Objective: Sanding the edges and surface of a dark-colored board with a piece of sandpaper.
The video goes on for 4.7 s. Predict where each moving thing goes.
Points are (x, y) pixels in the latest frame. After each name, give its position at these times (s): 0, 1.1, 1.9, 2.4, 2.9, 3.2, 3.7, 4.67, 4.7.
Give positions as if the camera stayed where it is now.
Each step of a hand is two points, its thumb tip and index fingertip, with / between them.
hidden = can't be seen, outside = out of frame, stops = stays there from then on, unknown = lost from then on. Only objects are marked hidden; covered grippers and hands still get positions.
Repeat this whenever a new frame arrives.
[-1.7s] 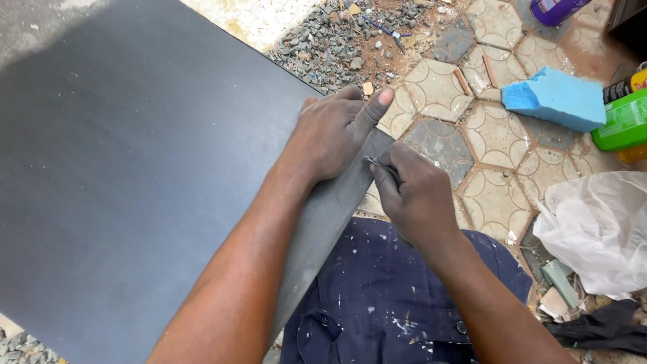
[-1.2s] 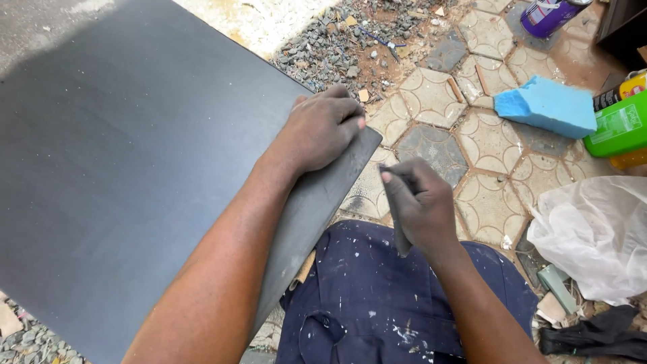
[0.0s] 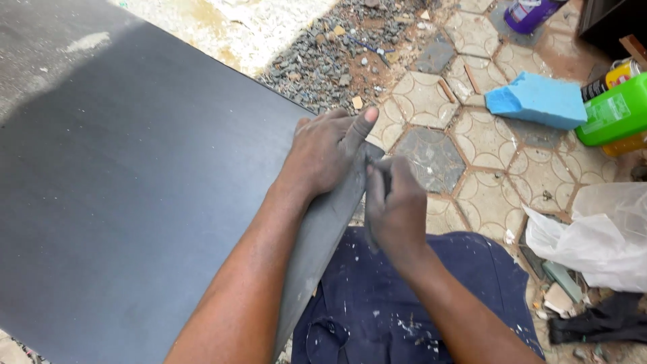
folded dark gray sandpaper: (372, 202) (375, 199) (376, 205) (361, 204) (337, 233) (353, 226) (371, 225) (366, 224) (368, 210)
left hand: (369, 110)/(362, 149) (350, 142)/(357, 140) (355, 148)/(355, 143) (365, 157)/(359, 146) (353, 146)/(357, 151) (349, 142)/(359, 149) (343, 135)/(341, 127) (347, 138)/(336, 135) (346, 138)/(335, 136)
right hand: (375, 168)/(373, 172) (363, 171)/(368, 178) (378, 164)/(382, 171) (378, 165)/(380, 174) (357, 190)/(357, 203) (362, 182)/(362, 194) (362, 187)/(367, 195) (368, 176)/(371, 186) (372, 166)/(375, 176)

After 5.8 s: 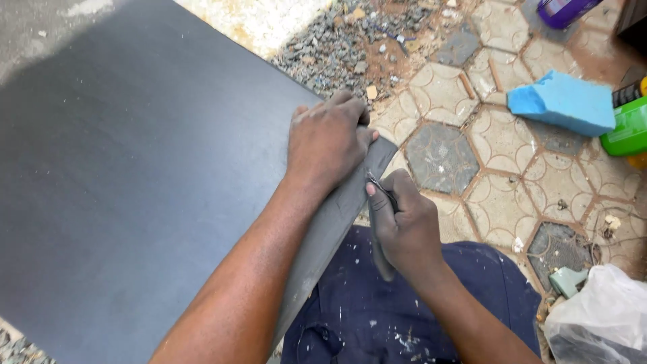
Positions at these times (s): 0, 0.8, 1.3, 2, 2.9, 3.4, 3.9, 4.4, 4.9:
folded dark gray sandpaper: (377, 224) (381, 220) (389, 197) (385, 205) (387, 189) (390, 199) (401, 191) (398, 186) (397, 179)
left hand: (366, 132)/(362, 129) (371, 133)/(364, 129) (363, 124)/(366, 130) (359, 130)/(370, 134) (367, 144)/(367, 139) (372, 151)/(369, 136) (426, 153)/(415, 154) (415, 156)/(401, 141) (417, 139)/(403, 117)
right hand: (372, 188)/(381, 199) (382, 170)/(384, 181) (396, 157)/(395, 168) (388, 158)/(391, 171) (394, 146)/(395, 159) (396, 176)/(411, 171) (425, 173)/(418, 159) (421, 173)/(425, 175) (418, 168)/(415, 154)

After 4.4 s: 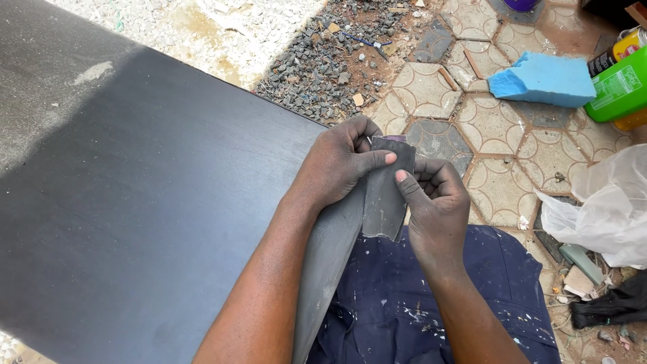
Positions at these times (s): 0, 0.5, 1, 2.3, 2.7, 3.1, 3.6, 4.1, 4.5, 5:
folded dark gray sandpaper: (386, 189) (382, 184) (387, 181) (406, 182) (430, 110) (438, 67) (423, 57) (433, 41) (431, 60) (425, 44)
left hand: (393, 159)/(379, 147) (390, 144)/(376, 126) (374, 146)/(382, 131) (390, 125)/(398, 122) (421, 20)/(420, 8) (409, 19)/(419, 1) (408, 33)/(408, 11) (411, 31)/(412, 14) (414, 32)/(411, 19) (410, 25)/(412, 11)
right hand: (403, 173)/(408, 173) (398, 170)/(394, 156) (411, 166)/(401, 151) (396, 150)/(401, 166) (434, 88)/(429, 104) (452, 37)/(451, 72) (434, 32)/(424, 57) (450, 13)/(431, 44) (443, 36)/(429, 58) (434, 19)/(423, 41)

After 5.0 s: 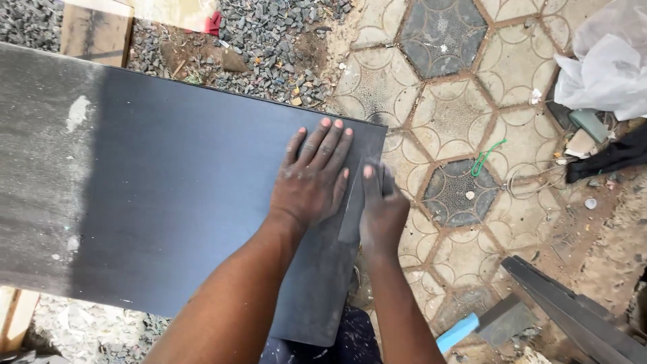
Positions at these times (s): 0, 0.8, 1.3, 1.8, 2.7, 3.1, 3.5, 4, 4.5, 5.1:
folded dark gray sandpaper: (358, 199) (362, 180) (363, 193) (365, 177) (370, 161) (359, 199) (359, 192) (360, 195) (357, 160) (356, 161)
left hand: (346, 170)/(350, 131) (347, 178)/(347, 136) (362, 182)/(348, 128) (355, 180)/(349, 134) (349, 175)/(347, 132) (350, 171)/(350, 128) (350, 172)/(350, 130) (346, 169)/(349, 128) (344, 168)/(345, 129) (340, 165)/(342, 126)
right hand: (367, 162)/(362, 168) (370, 144)/(366, 150) (370, 161)/(369, 175) (374, 142)/(370, 159) (380, 128)/(367, 139) (369, 160)/(359, 174) (373, 154)/(369, 160) (375, 157)/(375, 172) (368, 123)/(372, 133) (367, 130)/(368, 141)

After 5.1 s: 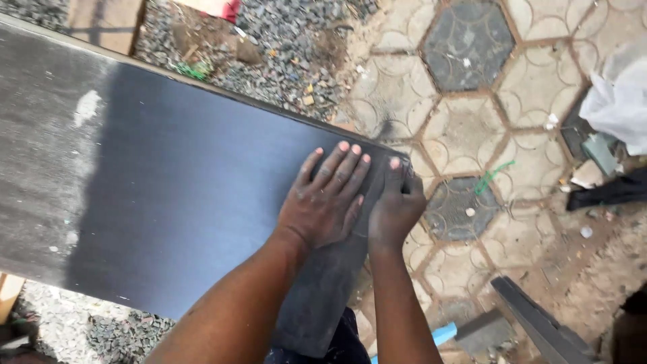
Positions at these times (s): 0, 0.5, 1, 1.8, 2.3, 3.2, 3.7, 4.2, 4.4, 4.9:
folded dark gray sandpaper: (377, 192) (365, 237) (392, 183) (381, 214) (394, 217) (366, 216) (394, 160) (400, 207) (412, 177) (400, 203)
left hand: (360, 198)/(369, 158) (362, 193)/(366, 153) (362, 197)/(370, 155) (366, 195)/(371, 154) (366, 192)/(371, 152) (358, 184)/(368, 150) (362, 182)/(368, 145) (371, 192)/(374, 151) stops
right hand: (394, 163)/(392, 172) (382, 213)/(379, 208) (406, 148)/(397, 157) (366, 237)/(379, 210) (382, 227)/(388, 214) (345, 244)/(364, 212) (380, 183)/(402, 153) (379, 205)/(409, 187) (402, 180)/(432, 156) (388, 202)/(412, 180)

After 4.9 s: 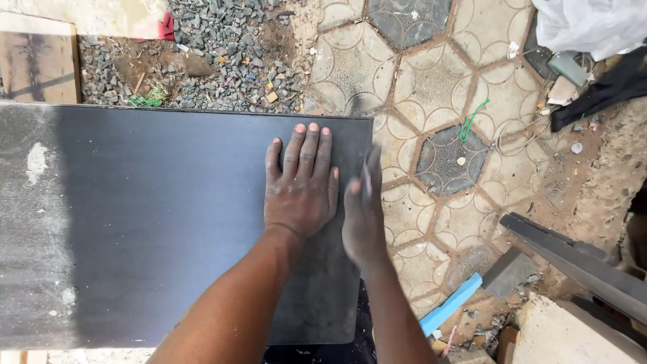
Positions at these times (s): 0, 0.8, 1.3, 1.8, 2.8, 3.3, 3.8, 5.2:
folded dark gray sandpaper: (368, 174) (385, 168) (396, 183) (375, 165) (377, 159) (366, 200) (375, 155) (374, 151)
left hand: (335, 170)/(327, 130) (341, 177)/(332, 133) (344, 178)/(335, 133) (343, 176)/(333, 133) (342, 177)/(332, 132) (335, 173)/(340, 133) (348, 179)/(341, 132) (343, 178)/(341, 133)
right hand: (354, 176)/(374, 149) (388, 151)/(387, 146) (402, 150)/(405, 147) (371, 129)/(377, 126) (379, 128)/(376, 125) (362, 156)/(367, 156) (374, 135)/(369, 138) (375, 123)/(369, 126)

